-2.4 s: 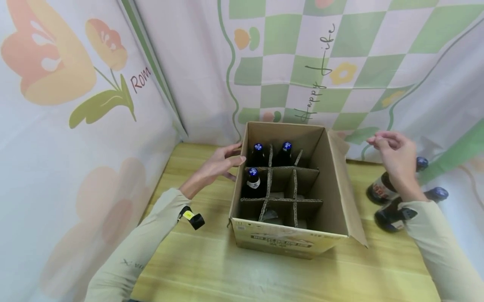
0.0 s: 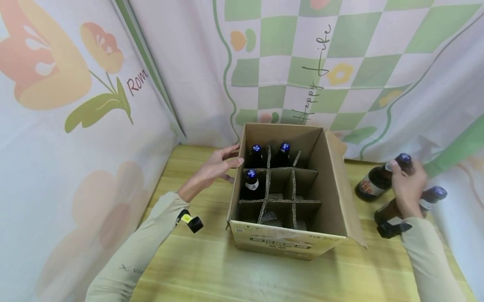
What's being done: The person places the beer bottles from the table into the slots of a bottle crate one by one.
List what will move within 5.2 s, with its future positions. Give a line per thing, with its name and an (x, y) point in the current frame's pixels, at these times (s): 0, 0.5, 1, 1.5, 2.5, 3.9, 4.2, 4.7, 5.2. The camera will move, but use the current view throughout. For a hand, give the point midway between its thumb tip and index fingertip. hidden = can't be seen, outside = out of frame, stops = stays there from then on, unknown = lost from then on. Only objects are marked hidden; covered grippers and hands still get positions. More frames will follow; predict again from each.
brown beer bottle with blue cap: (380, 179) (377, 179) (374, 179) (374, 172) (389, 140) hidden (345, 131) (310, 151) (294, 161)
right hand: (405, 158) (402, 158) (400, 156) (401, 148) (433, 114) unknown

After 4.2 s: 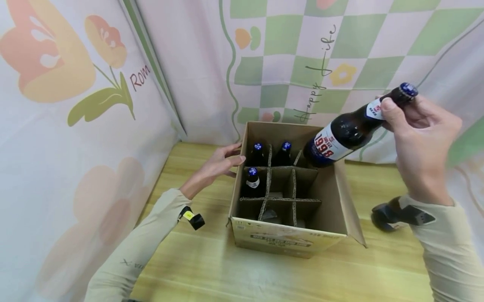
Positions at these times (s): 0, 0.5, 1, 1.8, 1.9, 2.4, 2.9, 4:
brown beer bottle with blue cap: (351, 132) (313, 151) (298, 160) (285, 166) (285, 167) (281, 170) (282, 174) (281, 184)
right hand: (396, 99) (339, 120) (316, 130) (295, 140) (294, 142) (289, 151) (289, 156) (292, 171)

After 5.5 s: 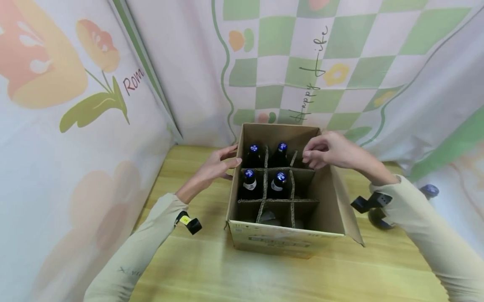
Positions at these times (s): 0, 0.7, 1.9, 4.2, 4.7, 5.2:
brown beer bottle with blue cap: (394, 211) (394, 211) (397, 205) (386, 169) (391, 159) (397, 146)
right hand: (316, 156) (376, 156) (432, 186) (424, 143) unknown

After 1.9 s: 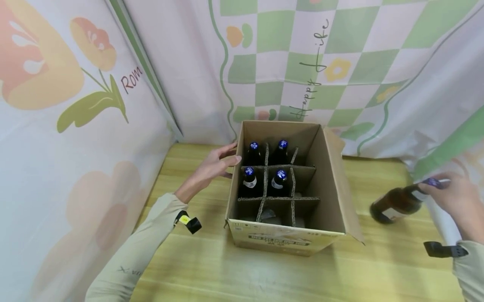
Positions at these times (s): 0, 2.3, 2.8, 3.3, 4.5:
brown beer bottle with blue cap: (399, 203) (388, 166) (393, 156) (400, 143) (312, 166)
right hand: (436, 184) (428, 139) unknown

